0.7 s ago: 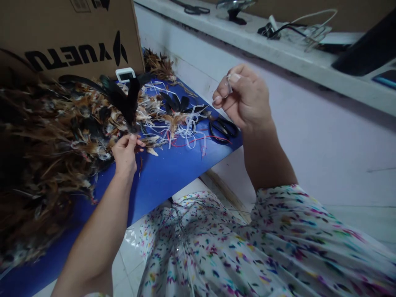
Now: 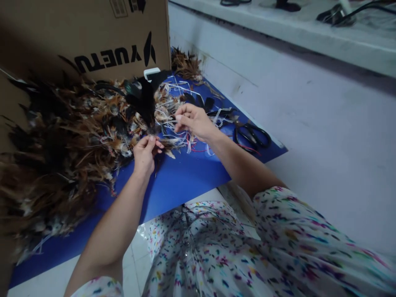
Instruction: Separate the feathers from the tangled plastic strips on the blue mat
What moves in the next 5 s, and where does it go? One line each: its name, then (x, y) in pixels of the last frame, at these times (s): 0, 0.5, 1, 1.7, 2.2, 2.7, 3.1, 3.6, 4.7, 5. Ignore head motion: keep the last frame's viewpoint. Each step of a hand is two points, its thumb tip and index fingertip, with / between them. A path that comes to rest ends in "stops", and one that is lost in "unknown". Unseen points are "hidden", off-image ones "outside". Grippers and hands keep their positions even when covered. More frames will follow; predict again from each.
bunch of long black feathers: (147, 103) (147, 103) (167, 111) (161, 109) stops
tangle of white plastic strips: (187, 139) (215, 127) (216, 127) (216, 127) (199, 128) (200, 125) (201, 123) (199, 122) (197, 122) (201, 120)
small clump of black feathers: (201, 102) (201, 102) (201, 102) (192, 102) (192, 71) hidden hidden hidden hidden hidden
brown feather tuft: (197, 123) (197, 123) (197, 123) (197, 123) (196, 122) (187, 137) stops
left hand: (158, 133)/(157, 139) (160, 135)/(158, 139) (171, 142)/(169, 145) (167, 138)/(166, 144) stops
right hand: (173, 116)/(178, 116) (172, 136)/(171, 136) (170, 139)/(171, 139) (193, 114)/(201, 105) (200, 92)/(197, 82) unknown

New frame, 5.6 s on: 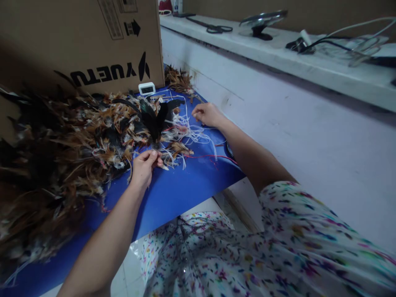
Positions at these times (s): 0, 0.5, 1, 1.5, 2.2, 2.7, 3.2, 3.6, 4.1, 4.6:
bunch of long black feathers: (154, 121) (156, 122) (156, 122) (156, 122) (153, 121) (155, 121) (149, 117) (142, 117) (156, 120) (154, 121)
tangle of white plastic strips: (192, 133) (190, 132) (188, 127) (187, 131) (188, 131) (192, 130) (195, 131) (192, 132) (199, 141) (199, 138)
left hand: (160, 150)/(160, 154) (161, 151)/(160, 155) (161, 151)/(161, 155) (161, 152)/(161, 155) (160, 151)/(158, 155) (161, 151)/(158, 155) (156, 148)/(153, 155) (156, 149)/(153, 155) (166, 155)/(164, 160) (165, 152)/(163, 159)
right hand: (195, 116)/(191, 118) (189, 113)/(187, 114) (198, 91)/(199, 95) (193, 126)/(190, 125) (193, 119)/(195, 122) (199, 114)/(202, 113) (205, 110)/(206, 107) (200, 113)/(204, 110) (158, 143)/(163, 139) (160, 143)/(165, 143)

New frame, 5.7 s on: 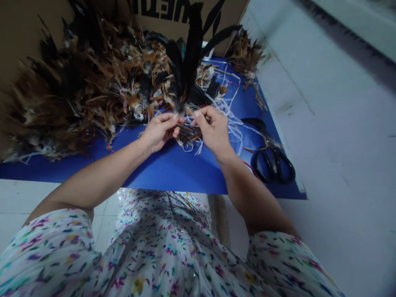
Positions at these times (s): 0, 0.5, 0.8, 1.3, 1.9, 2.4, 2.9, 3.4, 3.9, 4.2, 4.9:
bunch of long black feathers: (185, 70) (187, 72) (185, 70) (173, 63) (165, 58) (169, 57) (170, 54) (176, 58) stops
tangle of white plastic strips: (228, 120) (227, 118) (231, 120) (217, 115) (217, 117) (223, 111) (229, 113) (214, 119) (227, 119) stops
left hand: (183, 116)/(180, 122) (184, 118)/(182, 124) (183, 116)/(179, 123) (176, 107)/(172, 115) (172, 103)/(170, 110) (172, 104)/(170, 112) (174, 104)/(168, 113) (178, 108)/(169, 117) (179, 109)/(169, 118) (179, 107)/(170, 118) (175, 105)/(171, 113)
right hand: (193, 110)/(194, 121) (191, 112)/(192, 121) (198, 106)/(198, 116) (221, 104)/(221, 108) (224, 116)/(224, 116) (233, 104)/(235, 108) (261, 83)/(249, 94) (230, 88)/(226, 91) (273, 82)/(263, 88) (272, 81)/(269, 81) (261, 79)/(266, 79)

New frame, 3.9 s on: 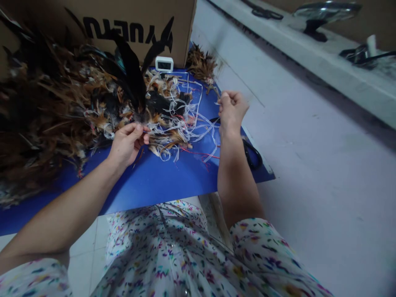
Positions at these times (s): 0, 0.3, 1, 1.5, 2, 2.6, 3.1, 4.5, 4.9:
bunch of long black feathers: (134, 78) (135, 79) (134, 78) (137, 81) (138, 81) (140, 82) (141, 79) (146, 85) (146, 85)
tangle of white plastic strips: (197, 124) (196, 124) (195, 126) (192, 126) (191, 125) (196, 122) (196, 122) (188, 126) (191, 134)
left hand: (147, 124)/(140, 134) (147, 122)/(141, 134) (142, 121)/(141, 129) (143, 122)/(141, 130) (143, 121)/(141, 130) (144, 122)/(142, 130) (144, 123)/(142, 130) (151, 124)/(148, 134) (151, 125)/(148, 134)
right hand: (223, 89)/(218, 94) (222, 88)/(221, 88) (209, 89)/(215, 88) (197, 130)/(198, 132) (195, 121)/(200, 124) (266, 76)/(259, 83) (258, 74)/(246, 86) (189, 149)/(190, 152) (210, 130)/(217, 132)

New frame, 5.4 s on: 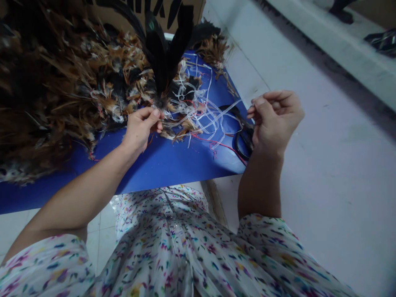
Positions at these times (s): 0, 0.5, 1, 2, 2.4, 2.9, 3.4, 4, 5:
bunch of long black feathers: (162, 62) (163, 63) (163, 65) (158, 54) (158, 56) (161, 61) (162, 62) stops
tangle of white plastic strips: (205, 118) (200, 112) (201, 123) (195, 130) (201, 110) (199, 116) (203, 116) (205, 116) (196, 114)
brown feather tuft: (186, 126) (186, 126) (199, 100) hidden hidden hidden hidden hidden hidden
right hand: (255, 99)/(266, 98) (203, 128)/(202, 126) (207, 109)/(209, 110) (182, 116)/(181, 119) (191, 133)/(188, 136) (207, 104)/(210, 109) (236, 94)/(236, 86) (265, 85)/(264, 78) (197, 115)/(196, 119)

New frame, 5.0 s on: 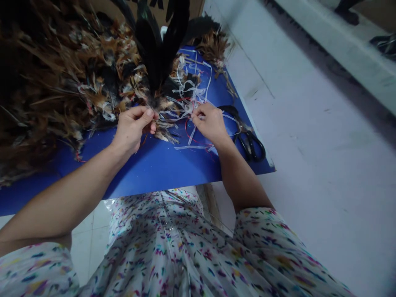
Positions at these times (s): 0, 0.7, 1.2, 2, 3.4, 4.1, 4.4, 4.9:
bunch of long black feathers: (157, 56) (156, 57) (156, 57) (165, 67) (154, 59) (176, 74) (181, 85) (186, 89)
tangle of white plastic strips: (193, 114) (205, 113) (194, 115) (184, 110) (202, 114) stops
left hand: (158, 108)/(153, 118) (156, 109)/(154, 117) (156, 109)/(154, 117) (164, 118)/(161, 124) (155, 109)/(153, 116) (169, 118)/(165, 126) (176, 126)/(168, 132) (175, 126)/(167, 135)
right hand: (193, 115)/(193, 119) (177, 125)/(178, 127) (194, 104)/(198, 113) (185, 120)/(189, 124) (165, 146)/(166, 145) (175, 122)/(177, 124) (170, 127)/(173, 130) (170, 128)/(174, 132)

